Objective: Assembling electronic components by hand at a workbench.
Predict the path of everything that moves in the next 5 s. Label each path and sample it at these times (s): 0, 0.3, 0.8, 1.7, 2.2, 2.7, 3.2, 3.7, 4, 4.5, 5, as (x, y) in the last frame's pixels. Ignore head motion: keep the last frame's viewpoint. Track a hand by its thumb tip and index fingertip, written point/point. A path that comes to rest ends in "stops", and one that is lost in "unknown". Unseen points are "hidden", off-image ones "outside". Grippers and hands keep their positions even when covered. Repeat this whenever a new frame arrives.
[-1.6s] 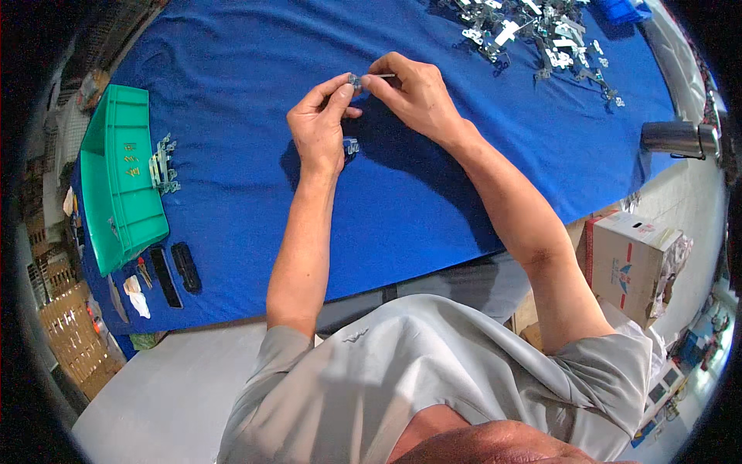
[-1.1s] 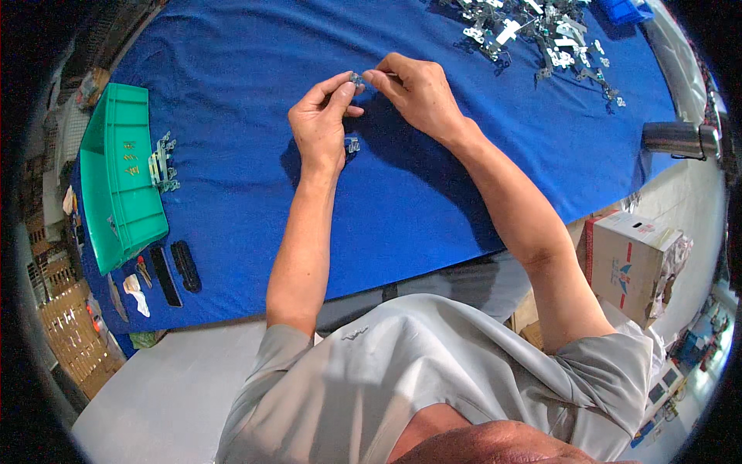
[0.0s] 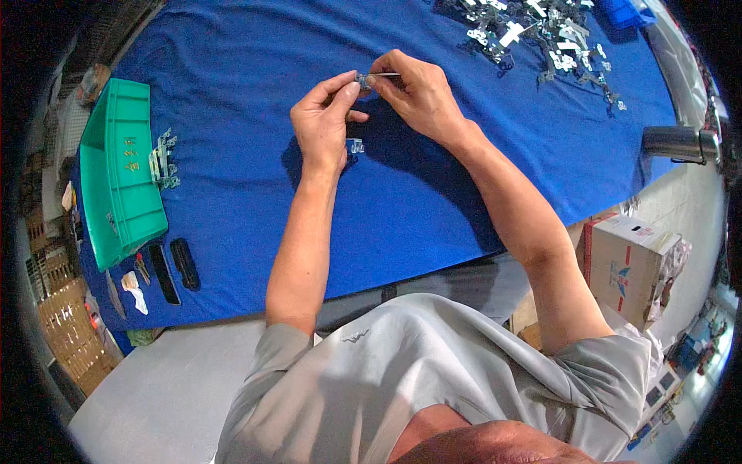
silver metal bracket: (363, 82) (364, 81) (365, 81) (366, 82) (364, 79) (362, 80) (364, 80) (354, 86) (297, 100) (164, 138) (171, 162)
thin metal pick tool: (387, 74) (381, 78) (376, 77) (380, 77) (382, 77) (383, 77) (381, 78) (398, 62) (392, 64) (375, 68) hidden
right hand: (372, 80)/(379, 72) (367, 80)/(375, 76) (363, 81)/(375, 74) (365, 80)/(379, 84) (364, 79)/(377, 81) (368, 81)/(376, 75) (369, 82)/(375, 74) (384, 66)/(390, 60) (382, 67)/(387, 63) (366, 73)/(371, 65) (357, 75)/(360, 68)

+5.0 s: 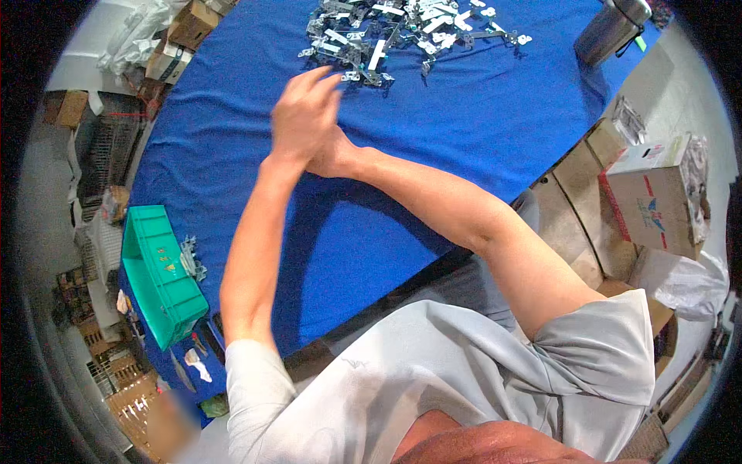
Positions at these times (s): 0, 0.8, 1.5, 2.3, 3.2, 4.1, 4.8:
silver metal bracket: (365, 78) (363, 67) (362, 59) (389, 75) (282, 157) (284, 154) (291, 153)
silver metal bracket: (377, 55) (378, 54) (376, 90) stops
left hand: (338, 91)/(339, 76) (400, 95)/(374, 59) (365, 68)/(357, 53) (389, 67)/(386, 51) (287, 162)/(287, 154) (282, 155)/(285, 146) (286, 159)/(283, 149)

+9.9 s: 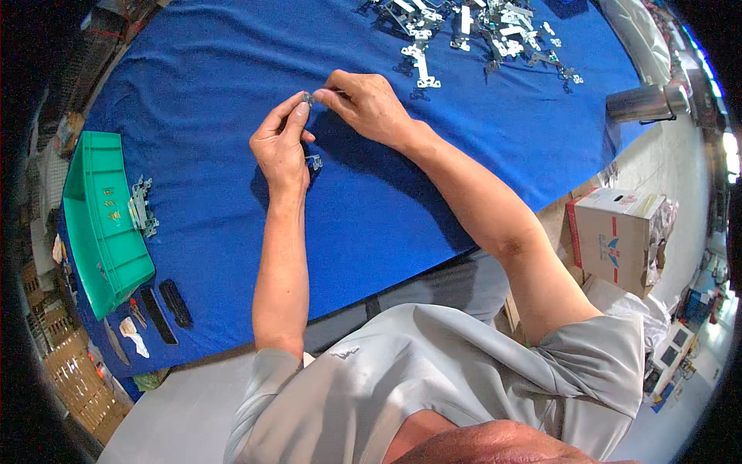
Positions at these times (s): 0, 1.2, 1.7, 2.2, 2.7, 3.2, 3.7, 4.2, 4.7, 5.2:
thin metal pick tool: hidden (333, 93) (329, 94) (331, 94) (335, 90) (329, 93) (323, 97) (317, 100) (313, 94) (330, 91)

